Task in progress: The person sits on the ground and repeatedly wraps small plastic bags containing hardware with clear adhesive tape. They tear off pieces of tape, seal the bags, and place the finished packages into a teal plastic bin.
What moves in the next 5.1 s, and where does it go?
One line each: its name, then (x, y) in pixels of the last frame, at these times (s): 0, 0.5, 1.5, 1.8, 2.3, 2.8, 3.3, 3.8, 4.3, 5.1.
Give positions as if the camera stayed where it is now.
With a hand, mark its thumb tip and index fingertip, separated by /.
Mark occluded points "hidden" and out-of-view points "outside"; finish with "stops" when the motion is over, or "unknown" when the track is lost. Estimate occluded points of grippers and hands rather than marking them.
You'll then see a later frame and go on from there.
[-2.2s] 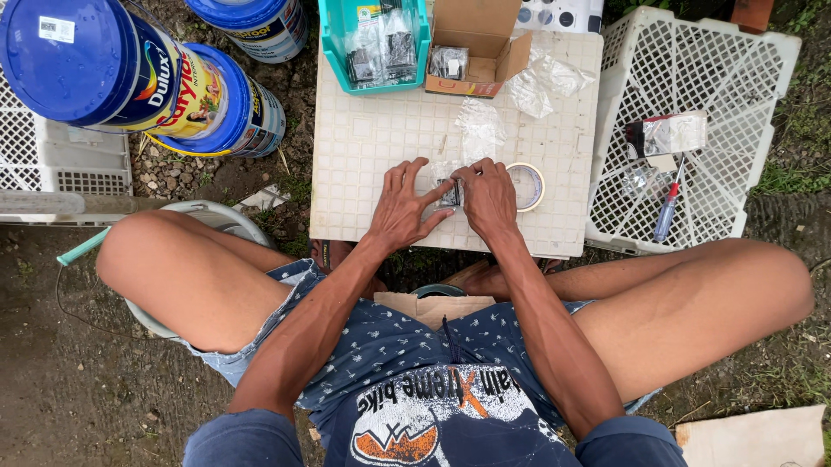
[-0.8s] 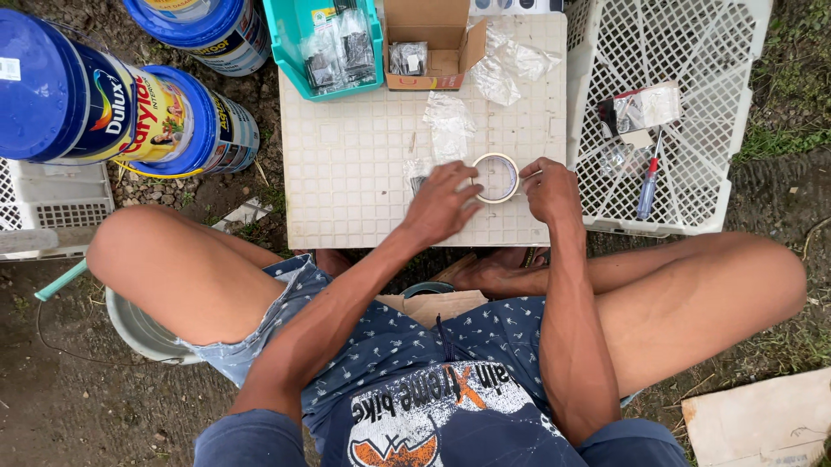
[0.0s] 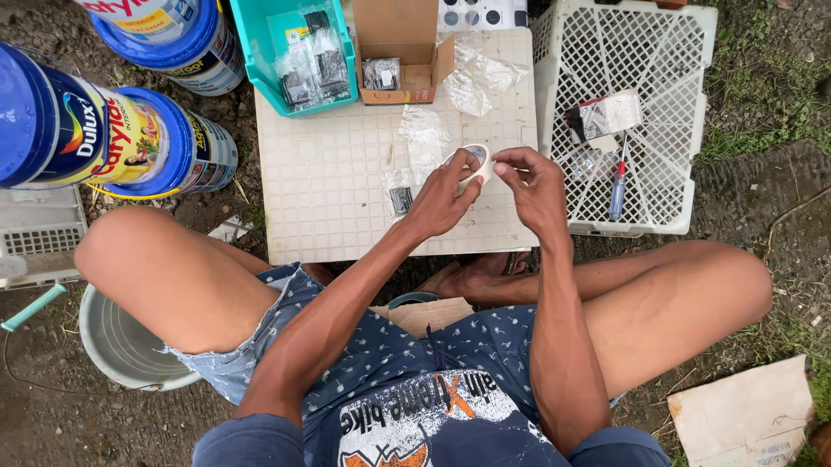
left hand: (480, 178)/(479, 173) (477, 167)/(481, 165) (470, 173)/(476, 178) (474, 173)/(477, 178) (480, 173)/(477, 171) (471, 197)/(500, 180) (426, 178)/(428, 168) (386, 185)/(377, 174) (387, 186)/(379, 174) (387, 187)/(381, 168)
right hand: (492, 165)/(494, 155) (489, 157)/(493, 161) (486, 156)/(490, 159) (489, 156)/(493, 158) (488, 160)/(492, 156) (533, 145)/(535, 141) (477, 163)/(502, 122) (404, 181)/(389, 138) (399, 186)/(382, 148) (401, 184)/(385, 147)

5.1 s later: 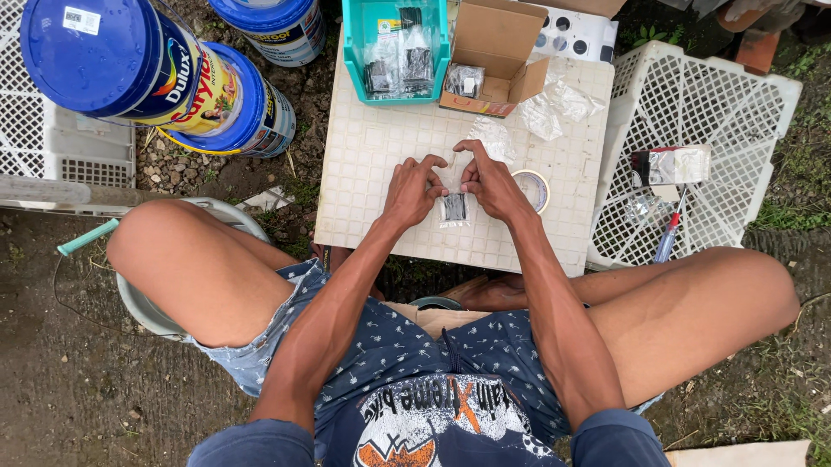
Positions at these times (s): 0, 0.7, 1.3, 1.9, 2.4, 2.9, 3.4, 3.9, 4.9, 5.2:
left hand: (446, 190)/(446, 170) (440, 190)/(444, 187) (439, 200)/(444, 202) (443, 204)/(441, 207) (438, 213)/(438, 209) (449, 226)/(441, 218) (448, 229)/(443, 224) (443, 225)/(446, 222) (443, 222)/(447, 220) (444, 224)/(449, 210)
right hand: (463, 190)/(457, 151) (466, 191)/(459, 164) (470, 192)/(464, 185) (472, 205)/(455, 207) (476, 213)/(454, 219) (470, 214)/(463, 205) (472, 193)/(473, 188) (468, 208)/(469, 200) (457, 212)/(478, 201) (457, 213)/(480, 202)

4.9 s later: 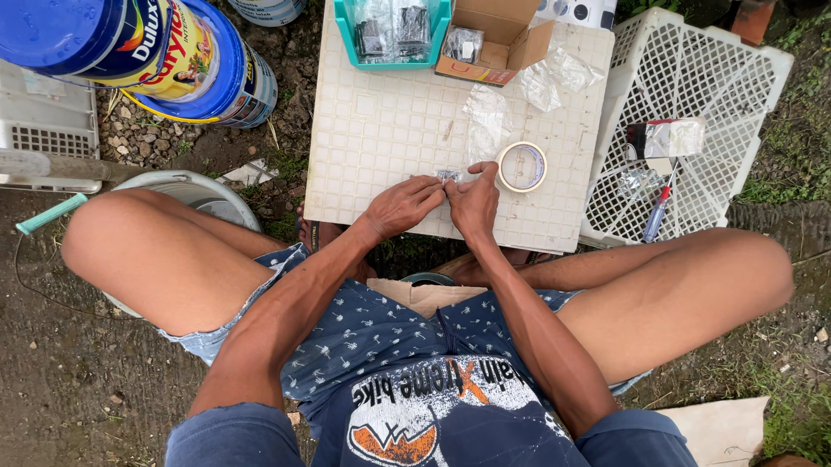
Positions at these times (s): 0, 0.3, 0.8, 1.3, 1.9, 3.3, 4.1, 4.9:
small plastic bag of black hardware: (447, 179) (447, 181) (449, 183) (448, 187) (446, 185) (467, 39) (456, 43) (456, 43)
bunch of plastic hardware bags: hidden hidden hidden hidden hidden hidden (402, 5) (412, 26)
left hand: (438, 194)/(442, 192) (438, 196)/(443, 181) (442, 203)/(454, 200) (440, 212)/(445, 208) (442, 188)/(438, 162) (417, 157)/(413, 153) (409, 152)/(413, 154) (409, 147)/(411, 152)
right hand: (451, 184)/(472, 173) (451, 185)/(475, 173) (455, 200)/(478, 177) (473, 181)/(471, 173) (448, 197)/(454, 172) (470, 46)/(479, 39) (402, 44)/(390, 34) outside

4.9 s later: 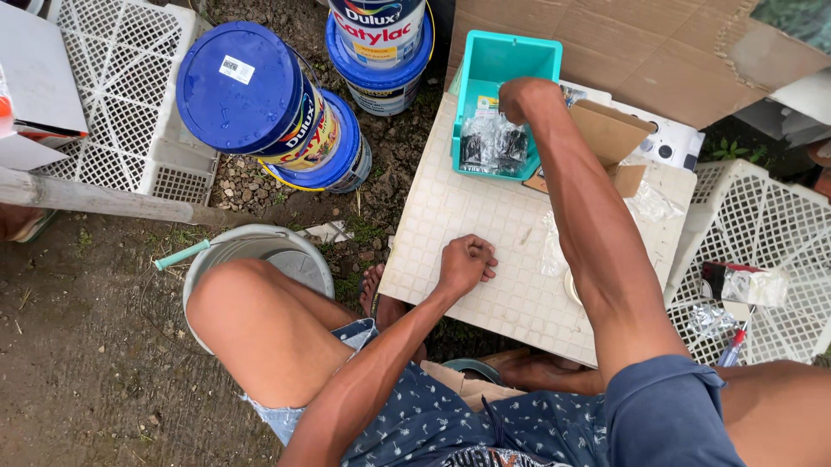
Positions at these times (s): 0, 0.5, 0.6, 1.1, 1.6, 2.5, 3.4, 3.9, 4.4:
bunch of plastic hardware bags: (512, 144) (511, 144) (511, 145) (510, 142) (508, 142) (508, 143) (475, 256) (469, 229) (473, 226)
left hand: (492, 249)/(493, 253) (489, 251)/(491, 255) (489, 250)/(492, 254) (489, 250)/(491, 254) (492, 235)/(491, 238) (467, 212)/(477, 226) (423, 216)/(433, 219) (440, 217)/(448, 209) (464, 238)/(460, 223)
right hand: (526, 112)/(517, 119) (514, 129)/(511, 116) (513, 130)/(511, 118) (506, 129)/(507, 113) (525, 117)/(506, 121) (541, 124)/(519, 128) (482, 240)/(477, 236) (472, 212)/(467, 206) (477, 204)/(472, 194)

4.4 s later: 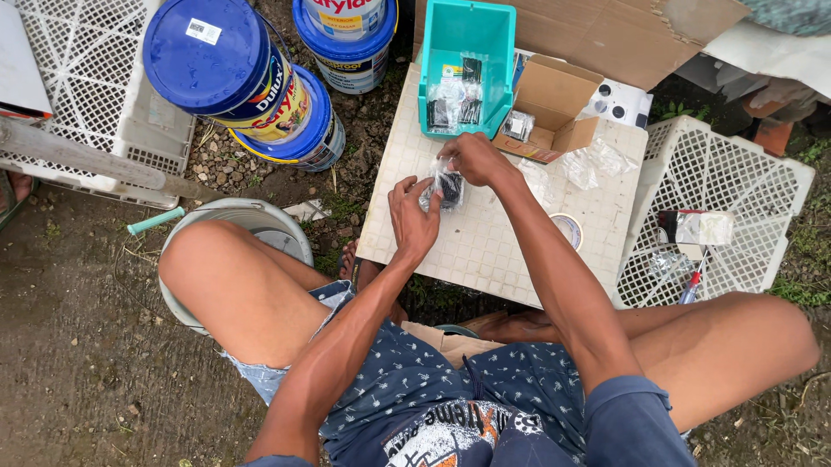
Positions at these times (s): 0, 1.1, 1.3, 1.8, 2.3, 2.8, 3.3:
small plastic bag of black hardware: hidden (485, 210) (487, 212) (490, 215) (496, 213) stops
left hand: (437, 196)/(432, 182) (486, 254)/(488, 225) (492, 261)/(492, 230) (474, 238)/(484, 221) (495, 250)/(495, 227) (513, 259)/(516, 223) (538, 261)/(556, 248)
right hand: (447, 166)/(442, 157) (491, 199)/(500, 169) (496, 201)/(499, 180) (503, 210)/(509, 192) (503, 199)/(501, 198) (537, 209)/(537, 196) (589, 267)/(589, 257)

